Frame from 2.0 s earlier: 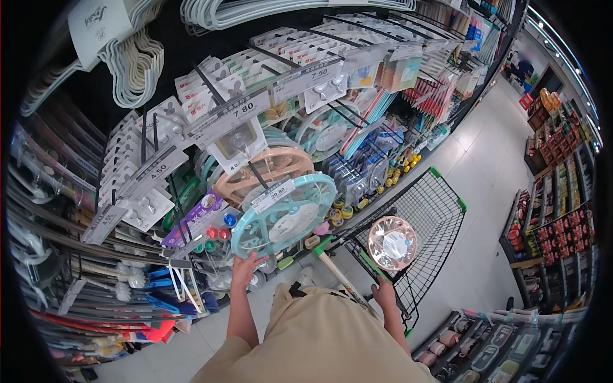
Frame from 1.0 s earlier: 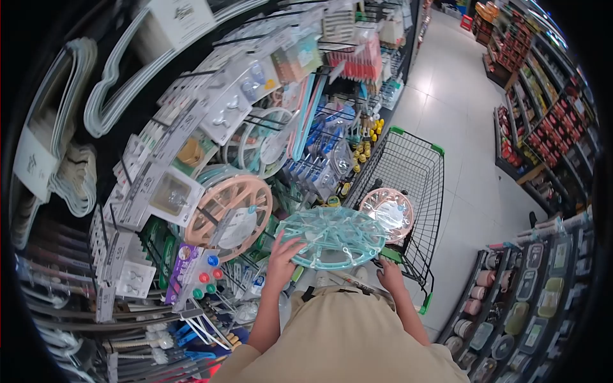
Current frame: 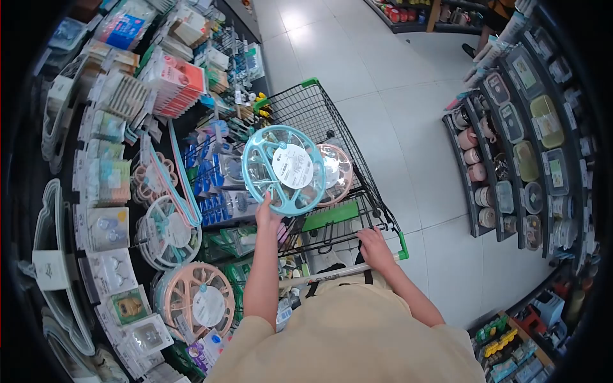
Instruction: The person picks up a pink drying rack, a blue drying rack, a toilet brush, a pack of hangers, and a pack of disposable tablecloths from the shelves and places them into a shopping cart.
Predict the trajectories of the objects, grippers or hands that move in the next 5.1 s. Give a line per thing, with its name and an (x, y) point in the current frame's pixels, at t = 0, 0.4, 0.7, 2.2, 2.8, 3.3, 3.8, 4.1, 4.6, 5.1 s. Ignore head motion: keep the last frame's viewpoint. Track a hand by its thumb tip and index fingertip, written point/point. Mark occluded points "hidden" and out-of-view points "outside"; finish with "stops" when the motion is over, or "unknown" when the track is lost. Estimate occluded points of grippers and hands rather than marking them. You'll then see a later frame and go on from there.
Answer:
blue round drying rack: (284, 170) (315, 175) (317, 171) (354, 182) stops
black and green shopping cart: (321, 182) (324, 177) (322, 171) (325, 168) (318, 175) (319, 188) (323, 203) (325, 202) (317, 232) (330, 264)
left hand: (268, 193)/(271, 191) (294, 181)/(299, 181) (295, 182)/(298, 180) (266, 239)/(261, 235) (261, 225)/(259, 222) (277, 239)/(278, 235) (279, 253)/(279, 250) (283, 253)/(284, 249) (289, 296)/(287, 296) (305, 322)/(303, 320)
right hand: (364, 246)/(359, 235) (365, 245)/(359, 234) (365, 245)/(359, 233) (364, 228)/(361, 218) (369, 225)/(369, 211) (378, 244)/(378, 229) (381, 263)/(381, 250) (384, 268)/(385, 256) (396, 278)/(396, 266) (404, 294)/(402, 283)

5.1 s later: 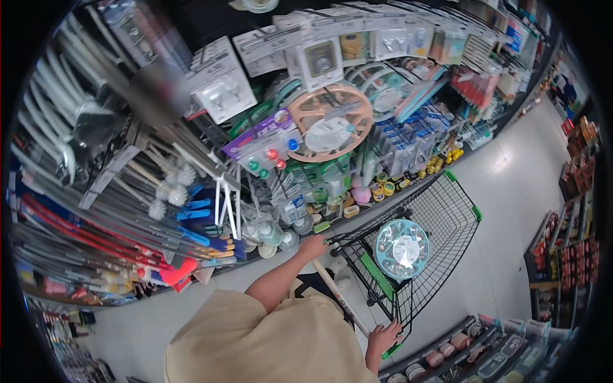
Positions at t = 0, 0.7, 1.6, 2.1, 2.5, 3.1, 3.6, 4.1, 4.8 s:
black and green shopping cart: (407, 251) (392, 260) (346, 283) (330, 287) (327, 290) (332, 293) (335, 290) (324, 283) (320, 282)
left hand: (328, 243)/(324, 239) (312, 260)/(315, 255) (268, 271)/(268, 271) (249, 278)/(255, 274) (245, 281)/(251, 276) (240, 284)/(240, 279) (242, 283)/(243, 277) (240, 275)/(242, 266) (163, 198)/(163, 188)
right hand: (383, 327)/(395, 321) (368, 336)/(381, 329) (319, 350)/(330, 347) (299, 354)/(311, 352) (296, 356)/(309, 354) (305, 356)/(317, 353) (309, 355)/(321, 351) (302, 350)/(314, 346) (282, 335)/(292, 329)

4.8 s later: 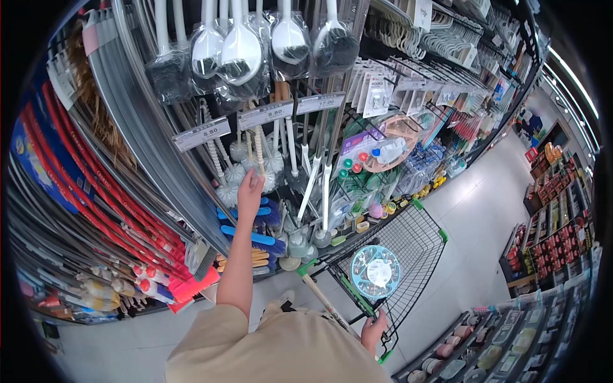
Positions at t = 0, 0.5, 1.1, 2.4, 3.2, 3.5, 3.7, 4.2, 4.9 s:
toilet brush with cream ribbed handle: (260, 158) (262, 153) (268, 176) (284, 203) (355, 259) (378, 273) (405, 280) (401, 308) (388, 315)
left hand: (260, 177)/(254, 168) (268, 165)/(265, 160) (271, 182)/(271, 176) (290, 216)/(290, 210) (331, 258)/(334, 253) (363, 269)/(369, 264) (370, 271)/(377, 260) (298, 268)/(298, 259) (293, 286)/(291, 275)
right hand: (370, 320)/(379, 310) (363, 307)/(368, 297) (358, 303)/(359, 294) (289, 235)/(293, 224) (367, 269)/(368, 262) (384, 287)/(386, 276) (401, 293)/(403, 286) (401, 308)/(399, 310) (387, 312)/(387, 314)

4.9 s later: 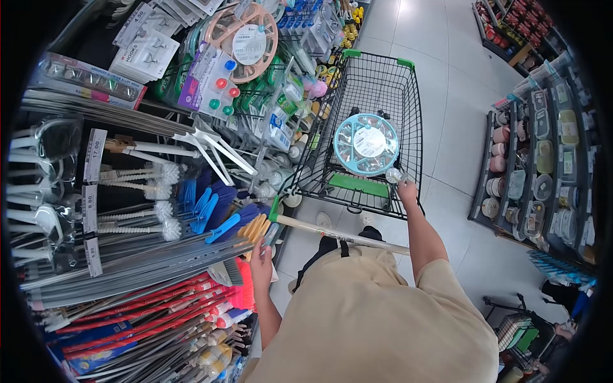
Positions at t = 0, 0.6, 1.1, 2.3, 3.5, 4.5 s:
left hand: (268, 248)/(262, 238) (282, 254)/(277, 244) (285, 251)/(281, 242) (281, 240)/(277, 230) (285, 224)/(283, 212) (143, 224)/(133, 223)
right hand: (399, 181)/(402, 182) (391, 188)/(394, 182) (397, 199)/(398, 197) (401, 198)/(402, 197) (364, 199)/(362, 197) (335, 202)/(333, 201)

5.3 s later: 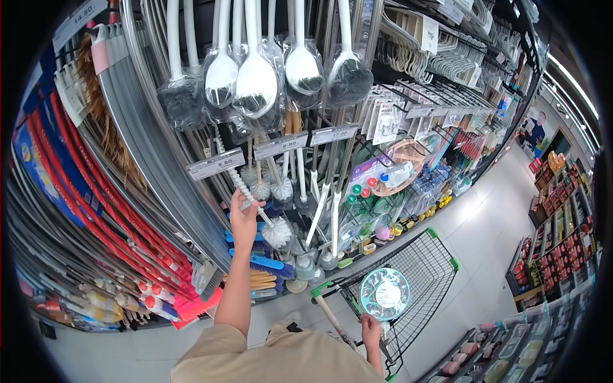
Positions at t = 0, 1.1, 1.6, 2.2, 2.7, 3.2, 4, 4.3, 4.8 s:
toilet brush with white ribbed handle: (249, 196) (258, 213) (307, 264) (364, 306) (374, 296) (364, 285) (362, 292) (364, 292) (364, 287)
left hand: (254, 200)/(241, 188) (266, 219)/(253, 206) (311, 266)/(305, 258) (344, 293)/(351, 281) (367, 290)/(369, 291) (369, 284)/(366, 286) (349, 297)/(352, 295) (348, 290)/(353, 290) (353, 293)/(359, 291)
right hand: (365, 320)/(363, 316) (363, 320)/(362, 316) (362, 320)/(363, 314) (400, 321)/(394, 314) (388, 323)/(388, 320) (388, 341)/(389, 338) (393, 358)/(394, 355) (395, 354)/(396, 350) (394, 349)/(396, 345)

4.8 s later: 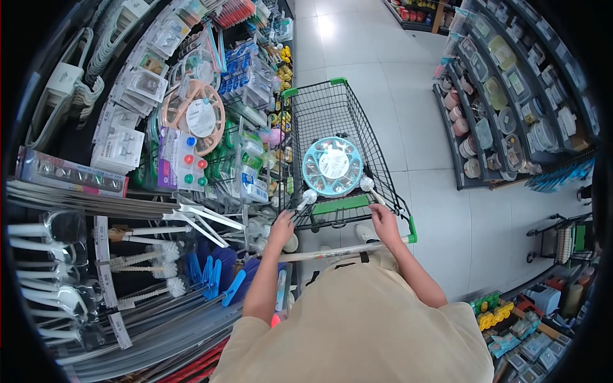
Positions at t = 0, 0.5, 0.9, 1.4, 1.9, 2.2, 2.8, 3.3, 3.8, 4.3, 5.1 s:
black and green shopping cart: (335, 160) (336, 160) (334, 161) (333, 155) (330, 157) (330, 157) (329, 146) (327, 140) (327, 136) stops
left hand: (291, 223)/(293, 213) (290, 233)/(287, 228) (288, 237)/(287, 233) (282, 228)/(281, 224) (285, 235)/(283, 230) (283, 234)/(281, 231) (280, 215)/(280, 212) (283, 205)/(283, 201) (286, 200)/(286, 195) (294, 202)/(293, 198) (293, 195)/(292, 192)
right hand: (374, 212)/(371, 206) (363, 225)/(364, 218) (366, 226)/(365, 219) (363, 218)/(361, 211) (367, 223)/(363, 214) (367, 223)/(363, 214) (362, 204)/(359, 196) (365, 190)/(363, 184) (367, 180)/(364, 173) (374, 175)/(370, 167) (372, 167)/(368, 161)

